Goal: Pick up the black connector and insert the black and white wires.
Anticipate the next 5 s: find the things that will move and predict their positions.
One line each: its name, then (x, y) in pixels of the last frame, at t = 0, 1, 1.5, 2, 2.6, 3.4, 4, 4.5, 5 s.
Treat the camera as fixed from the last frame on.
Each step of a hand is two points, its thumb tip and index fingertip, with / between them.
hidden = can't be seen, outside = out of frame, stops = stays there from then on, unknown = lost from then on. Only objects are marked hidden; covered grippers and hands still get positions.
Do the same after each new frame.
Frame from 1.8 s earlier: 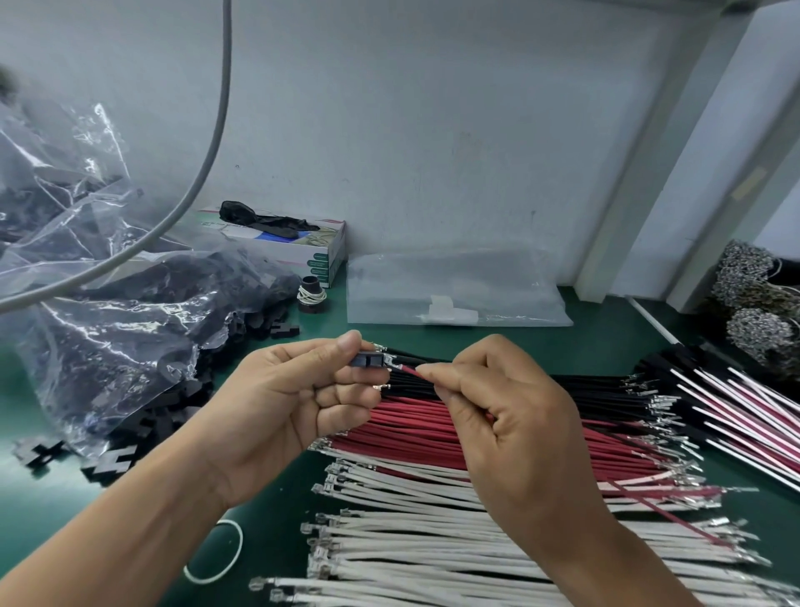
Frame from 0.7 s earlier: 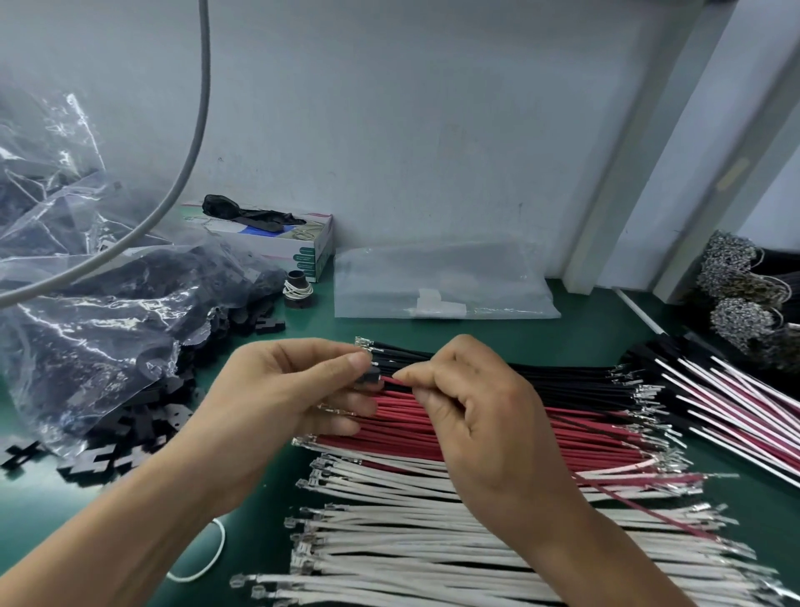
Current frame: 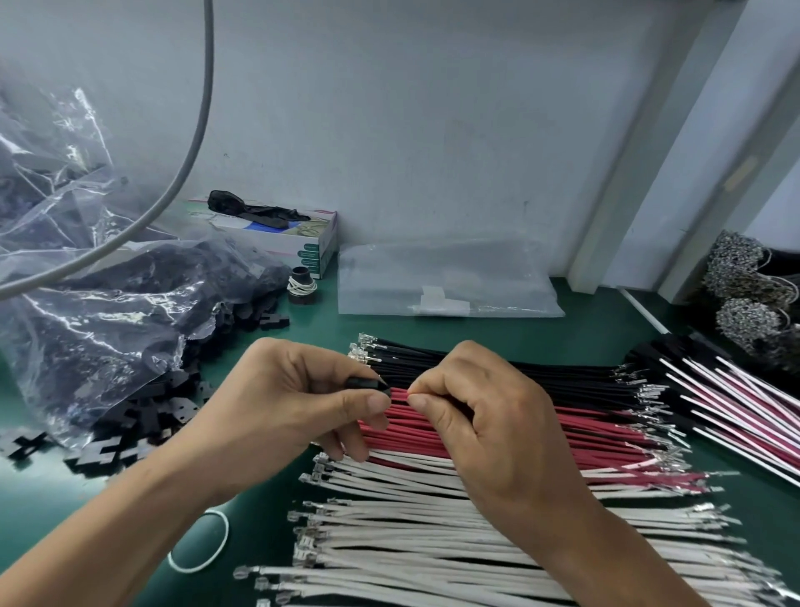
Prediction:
black connector: (364, 384) (359, 364) (359, 365) (359, 370) (360, 389) (333, 263) (695, 304) hidden hidden
red wire: (400, 394) (517, 412) (430, 383) (417, 390) (399, 393) (408, 305) (772, 342) hidden hidden
white wire: hidden hidden (492, 392) (479, 398) (471, 417) (454, 327) (785, 347) hidden hidden
black connector: hidden hidden hidden hidden hidden hidden (229, 379) (277, 364) (280, 357)
left hand: (382, 401)/(382, 396) (375, 376)/(377, 365) (371, 384)/(377, 360) (370, 391)/(378, 368) (384, 405)/(385, 395) (279, 325)/(281, 310) (213, 412)/(229, 374) (277, 363)/(302, 343) (275, 374)/(286, 348)
right hand: (415, 387)/(417, 402) (381, 496)/(383, 489) (445, 379)/(439, 389) (438, 385)/(433, 395) (413, 392)/(415, 405) (466, 336)/(463, 334) outside (662, 341)/(647, 321) (418, 349)/(414, 345)

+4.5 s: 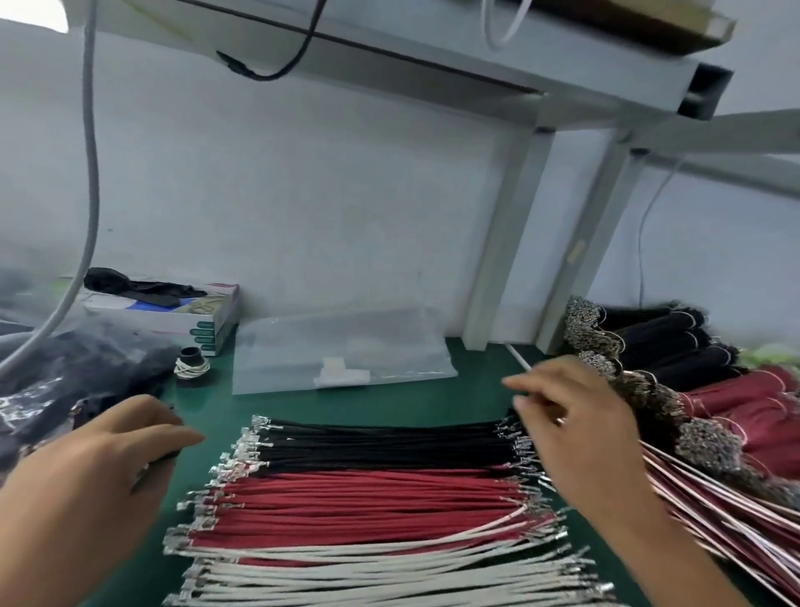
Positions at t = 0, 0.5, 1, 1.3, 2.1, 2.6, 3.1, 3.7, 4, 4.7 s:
black connector: (156, 461) (164, 449) (186, 442) (195, 437) (242, 458) (247, 469) (252, 476) (252, 458) (210, 439) (204, 435)
black wire: hidden hidden (312, 364) (348, 248) (308, 451) (301, 471) (291, 476) (289, 453) (359, 440) (362, 438)
left hand: (155, 460)/(189, 432) (156, 470)/(172, 438) (183, 445)/(203, 423) (200, 448)/(207, 418) (245, 482)/(251, 446) (252, 490)/(260, 454) (258, 497)/(264, 459) (251, 479)/(255, 447) (222, 449)/(219, 421) (211, 444)/(206, 432)
right hand: (517, 402)/(504, 386) (315, 425)/(314, 420) (334, 364)/(323, 367) (365, 263)/(350, 266) (331, 454)/(318, 451) (322, 460)/(315, 467) (301, 468)/(302, 472) (313, 444)/(318, 441) (268, 519)/(267, 498) (292, 490)/(282, 497)

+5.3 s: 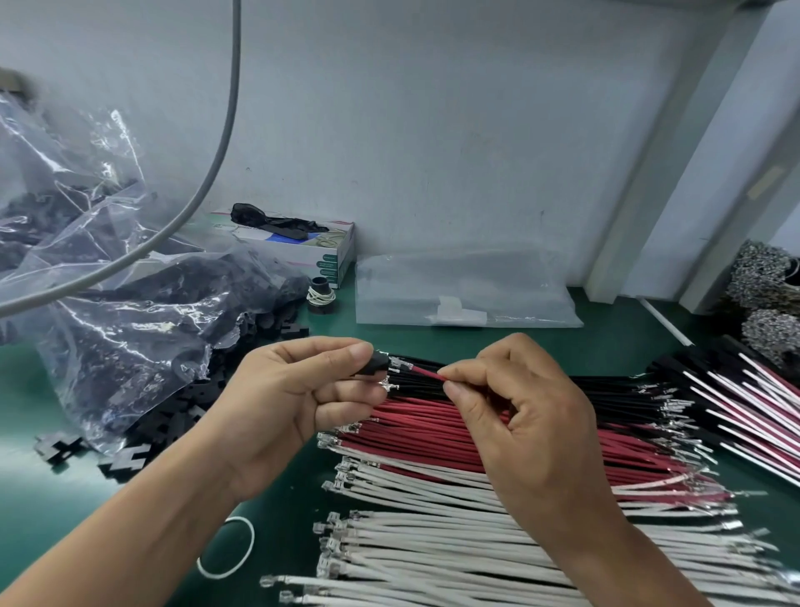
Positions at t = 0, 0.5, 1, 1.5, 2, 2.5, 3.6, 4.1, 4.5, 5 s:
black connector: (374, 363) (376, 364) (378, 364) (381, 377) (386, 384) (393, 385) (379, 378) (390, 383) (390, 387) (392, 405)
black wire: (431, 364) (434, 367) (433, 365) (424, 373) (428, 383) (434, 384) (521, 399) (455, 389) (450, 391) (439, 405)
red wire: (431, 373) (434, 378) (439, 373) (427, 383) (426, 393) (431, 393) (528, 424) (449, 400) (444, 404) (439, 418)
white wire: hidden hidden hidden hidden hidden hidden (490, 497) (459, 402) (448, 403) (444, 410)
left hand: (366, 356)/(379, 358) (366, 359)/(383, 360) (379, 361)/(382, 358) (386, 364)/(388, 370) (399, 401)/(401, 382) (403, 400)/(402, 392) (395, 387)/(391, 379) (398, 402)/(402, 380) (402, 405)/(406, 383) (416, 418)/(414, 400)
right hand: (450, 381)/(441, 375) (449, 386)/(445, 379) (458, 378)/(443, 378) (459, 375)/(449, 377) (437, 392)/(438, 401) (443, 393)/(448, 398) (436, 524)/(428, 511) (475, 401)/(465, 411) (471, 403)/(467, 400) (458, 415)/(454, 418)

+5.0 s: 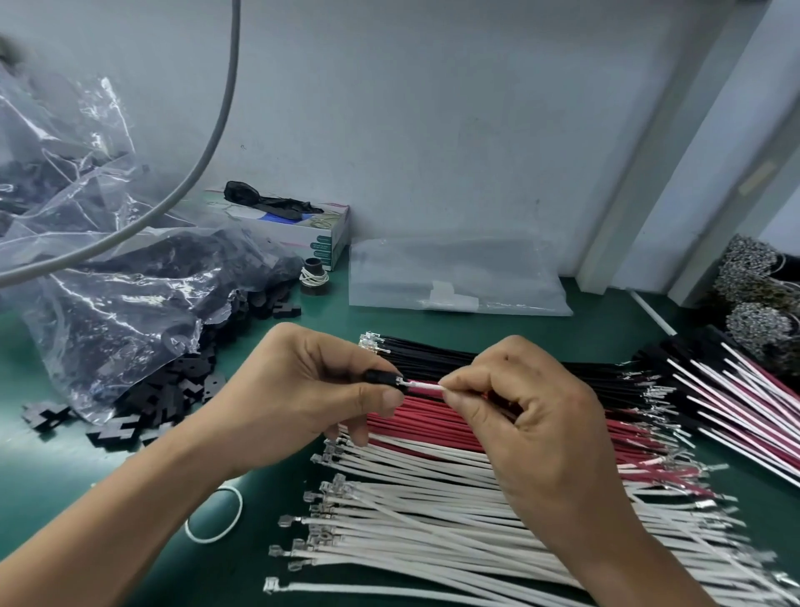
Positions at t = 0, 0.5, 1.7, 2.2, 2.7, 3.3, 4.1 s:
black connector: (381, 379) (381, 381) (403, 269) (692, 332) hidden hidden hidden
black wire: (428, 380) (424, 378) (470, 310) (779, 361) hidden hidden hidden
red wire: (428, 393) (424, 389) (470, 305) (780, 358) hidden hidden hidden
white wire: (432, 387) (428, 383) (503, 323) (789, 360) hidden hidden hidden
black connector: hidden hidden hidden (223, 398) (262, 360) (310, 345) (378, 365)
black wire: hidden hidden hidden hidden hidden (450, 347) (443, 362)
left hand: (405, 392)/(403, 376) (401, 402)/(404, 389) (317, 340)/(309, 322) (212, 425)/(183, 400) (237, 388)/(247, 361) (314, 354)/(333, 343) (379, 380)/(396, 359)
right hand: (446, 392)/(442, 394) (446, 380)/(443, 384) (520, 336)/(506, 329) outside/(791, 369) (687, 341)/(676, 325) (422, 338)/(421, 346) (466, 366)/(450, 361)

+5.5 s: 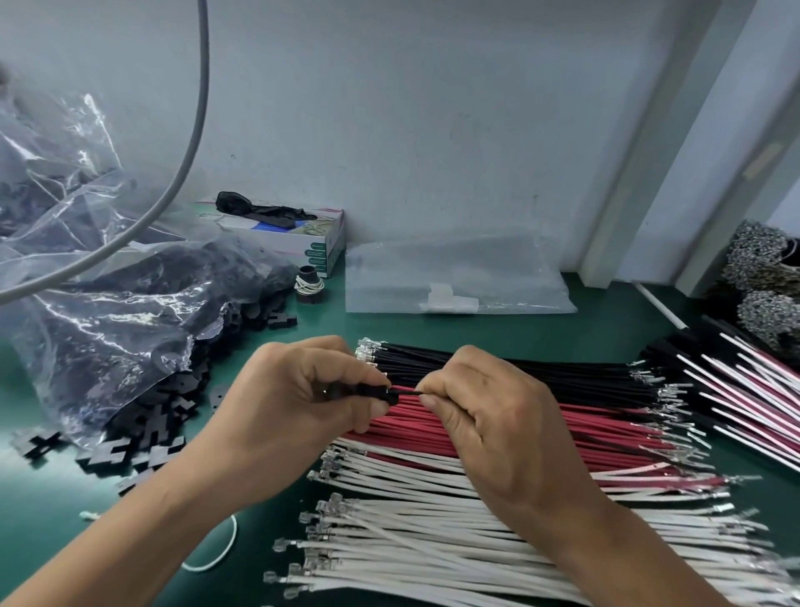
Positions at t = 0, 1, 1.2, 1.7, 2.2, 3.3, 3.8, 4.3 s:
black connector: (372, 393) (333, 344) (335, 343) (335, 343) (352, 356) (376, 355) (370, 382) (384, 379)
black wire: (412, 392) (484, 357) (488, 356) (486, 354) (422, 354) (415, 359) (412, 382) (425, 379)
red wire: hidden hidden hidden (417, 395) (409, 365) (411, 370) (411, 389) (423, 385)
left hand: (384, 410)/(392, 390) (339, 353)/(342, 333) (344, 355)/(342, 336) (339, 353)/(344, 337) (344, 348)/(365, 352) (386, 380)/(381, 341) (380, 406)/(371, 374) (396, 398)/(383, 370)
right hand: (425, 387)/(423, 393) (412, 413)/(408, 423) (395, 420)/(393, 415) (420, 391)/(415, 400) (441, 365)/(420, 356) (440, 372)/(417, 364) (421, 386)/(423, 390) (434, 380)/(435, 383)

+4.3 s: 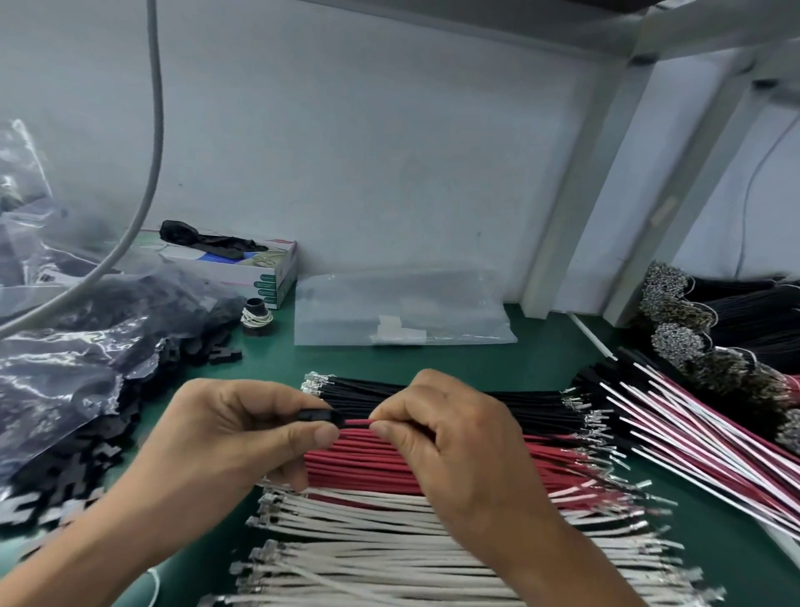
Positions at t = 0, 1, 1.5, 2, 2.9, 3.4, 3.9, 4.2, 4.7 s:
black connector: (321, 418) (299, 409) (303, 414) (308, 438) (289, 369) hidden hidden hidden hidden
black wire: (362, 417) (349, 413) (347, 416) (335, 434) (369, 388) hidden hidden hidden hidden
red wire: (360, 423) (345, 420) (343, 431) (335, 443) (356, 382) hidden hidden hidden hidden
white wire: hidden (350, 431) (346, 428) (334, 438) (376, 382) hidden hidden hidden hidden
black wire: hidden hidden hidden hidden hidden hidden hidden (454, 393) (449, 373)
left hand: (331, 439)/(322, 408) (308, 433)/(311, 406) (314, 441)/(318, 418) (325, 457)/(335, 437) (270, 371)/(291, 353) unknown
right hand: (370, 418)/(373, 421) (361, 429)/(355, 443) (360, 424)/(361, 423) (346, 430)/(348, 433) (393, 384)/(390, 378) unknown

